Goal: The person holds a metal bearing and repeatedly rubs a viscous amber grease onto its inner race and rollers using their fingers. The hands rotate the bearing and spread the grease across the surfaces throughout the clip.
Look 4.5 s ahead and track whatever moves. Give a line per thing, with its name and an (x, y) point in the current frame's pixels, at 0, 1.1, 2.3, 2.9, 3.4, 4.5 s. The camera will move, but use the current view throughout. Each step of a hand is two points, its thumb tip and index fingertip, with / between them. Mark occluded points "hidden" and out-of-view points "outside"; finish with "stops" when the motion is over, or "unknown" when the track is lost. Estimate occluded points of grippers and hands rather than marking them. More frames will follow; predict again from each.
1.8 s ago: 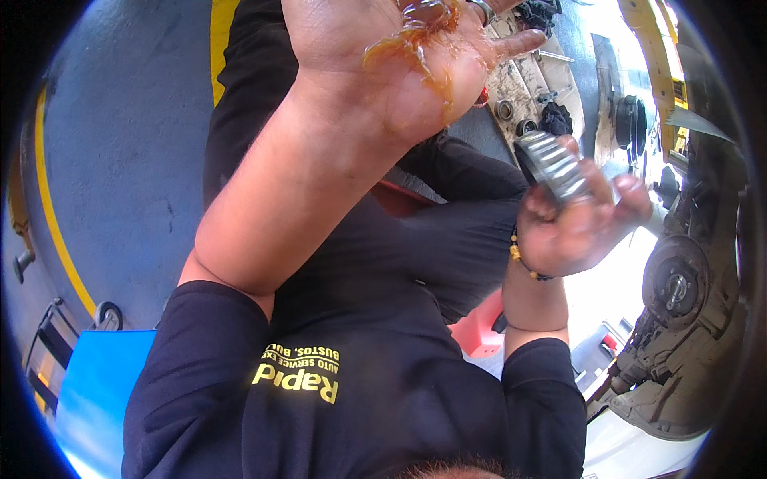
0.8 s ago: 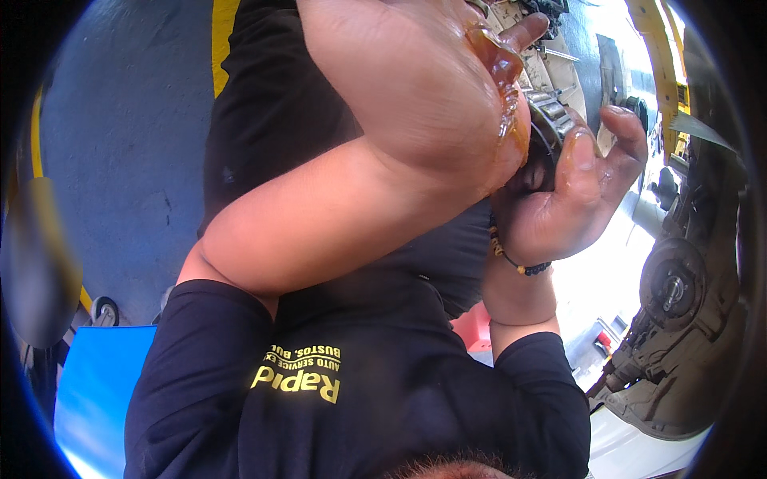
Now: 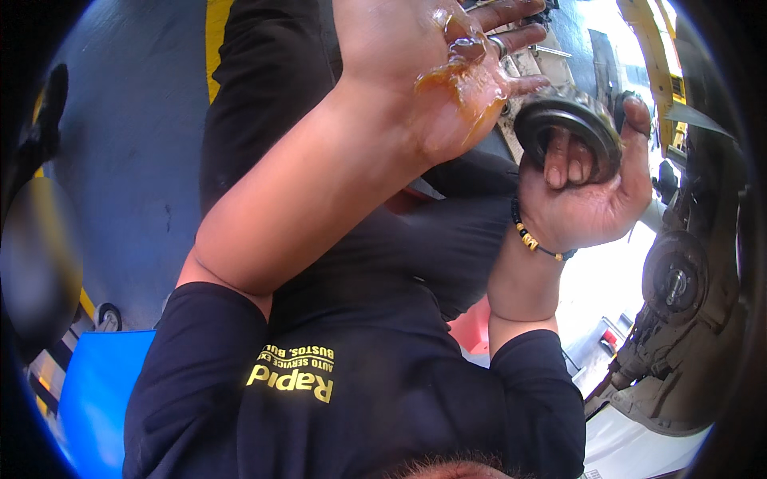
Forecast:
tapered metal roller bearing: (567, 132) (539, 146) (554, 139) (552, 132) (530, 137) (528, 211)
right hand: (653, 164)/(633, 106) (592, 181)/(631, 140) (609, 157)/(623, 113) (613, 141)/(613, 103) (565, 155)/(594, 108) (504, 235)/(507, 319)

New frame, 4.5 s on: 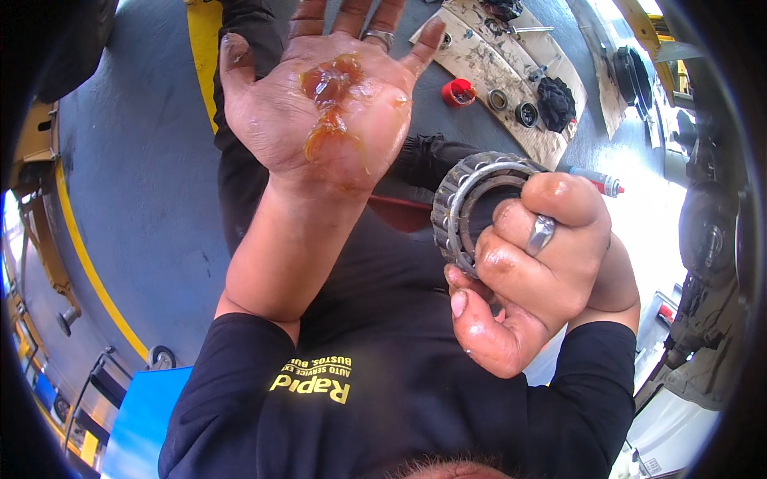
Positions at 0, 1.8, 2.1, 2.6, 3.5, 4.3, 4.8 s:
tapered metal roller bearing: (483, 210) (539, 137) (536, 132) (523, 138) (513, 136) (500, 157) (480, 195)
left hand: (236, 37)/outside (315, 34)/outside (313, 33)/(429, 1) (329, 32)/(440, 11) (340, 29)/(448, 16) (350, 34)/(459, 27) (354, 33)/(457, 32)
right hand: (471, 238)/(470, 321) (625, 140)/(584, 68) (620, 155)/(594, 66) (598, 160)/(573, 68) (516, 160)/(588, 78) (489, 185)/(561, 107) (491, 217)/(511, 178)

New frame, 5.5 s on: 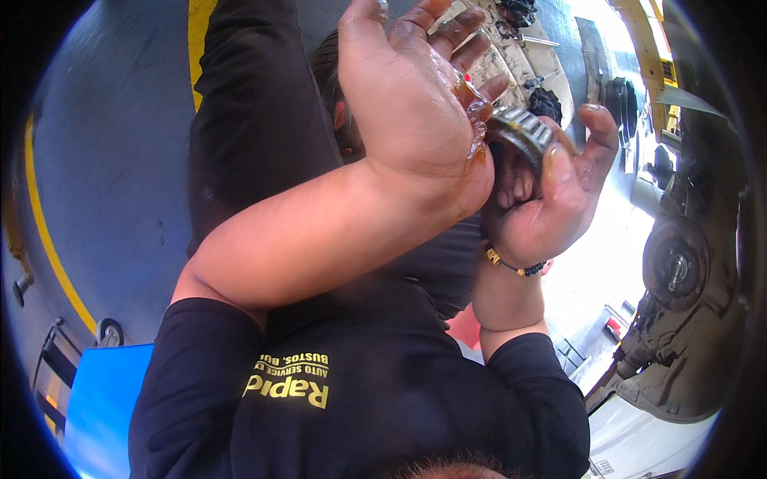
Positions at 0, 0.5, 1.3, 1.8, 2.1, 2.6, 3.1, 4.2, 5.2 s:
tapered metal roller bearing: (523, 144) (536, 144) (525, 174) (528, 164) (504, 180) (509, 204) (545, 171) (570, 173) (518, 206)
left hand: outside outside outside/(508, 7) outside/(512, 4) outside/(516, 4) outside/(530, 11) outside outside/(550, 2) outside
right hand: (566, 157)/(581, 103) (569, 181)/(613, 120) (522, 205)/(558, 157) (526, 193)/(577, 151) (489, 208)/(560, 172) (491, 253)/(588, 208) (514, 213)/(618, 174) (547, 203)/(619, 186) (533, 239)/(595, 211)

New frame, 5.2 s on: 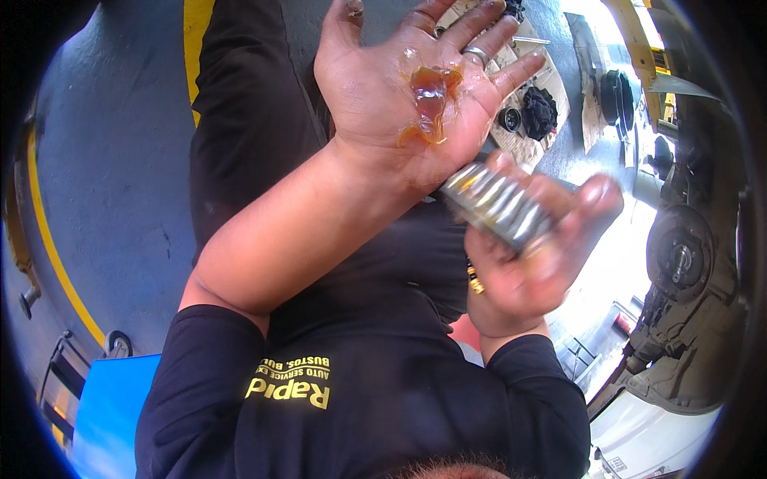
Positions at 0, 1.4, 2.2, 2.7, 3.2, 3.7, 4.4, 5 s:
tapered metal roller bearing: (497, 206) (530, 142) (503, 167) (501, 177) (504, 153) (495, 160) (505, 165) (511, 133)
left hand: outside outside outside outside (251, 4)/outside outside outside outside
right hand: (515, 237)/(575, 204) (580, 126)/(585, 104) (547, 161)/(576, 117) (552, 168)/(580, 118) (545, 134)/(556, 99) (538, 138)/(549, 94) (556, 148)/(593, 99) (531, 120)/(554, 83)

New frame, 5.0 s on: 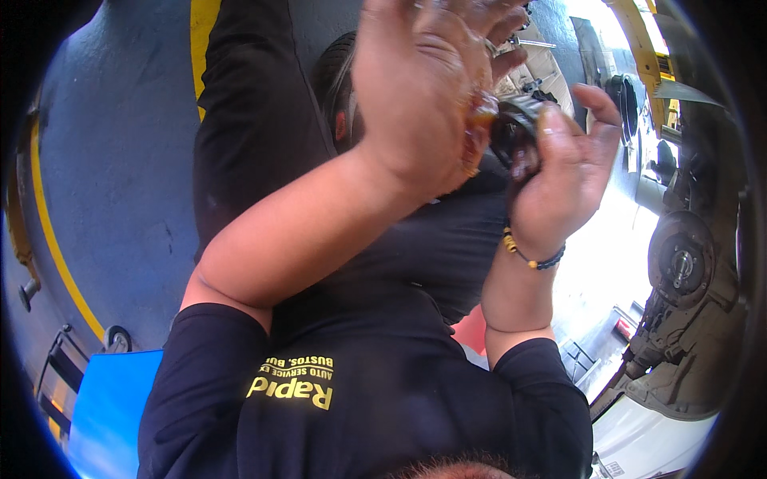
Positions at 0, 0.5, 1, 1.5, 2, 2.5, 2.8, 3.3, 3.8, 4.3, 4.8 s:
tapered metal roller bearing: (523, 135) (537, 154) (530, 147) (521, 163) (528, 144) (528, 165) (527, 165) (505, 160) (542, 137) (523, 141) (517, 173)
left hand: outside outside outside/(494, 4) outside outside outside outside outside (342, 2)/outside (315, 43)/(421, 7) outside
right hand: (543, 124)/(566, 88) (597, 167)/(583, 92) (571, 148)/(589, 106) (568, 154)/(582, 115) (530, 162)/(589, 125) (505, 151)/(581, 112) (527, 162)/(589, 126) (510, 164)/(547, 133) (599, 144)/(602, 103) (580, 139)/(577, 117) (577, 183)/(595, 140)

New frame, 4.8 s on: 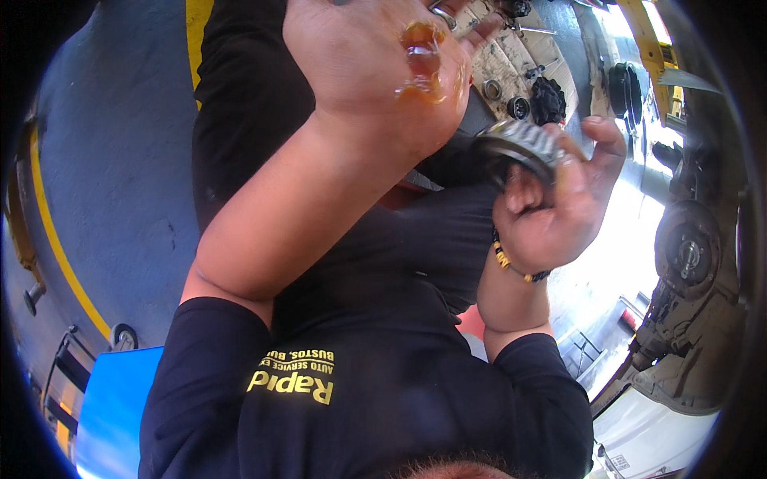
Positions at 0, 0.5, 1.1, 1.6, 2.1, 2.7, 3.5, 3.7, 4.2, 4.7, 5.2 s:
tapered metal roller bearing: (519, 153) (539, 131) (563, 132) (497, 198) (543, 174) (563, 172) (524, 189) (501, 176) (494, 187) (554, 179) (503, 168)
left hand: outside outside outside outside outside outside outside/(523, 5) outside (335, 11)/(466, 4) outside outside
right hand: (581, 162)/(598, 118) (606, 157)/(620, 110) (595, 193)/(635, 141) (484, 224)/(520, 236) (514, 188)/(520, 252) (527, 201)/(570, 230) (493, 198)/(519, 221) (481, 198)/(510, 223) (464, 195)/(495, 206) (487, 205)/(515, 187) (494, 230)/(538, 216)

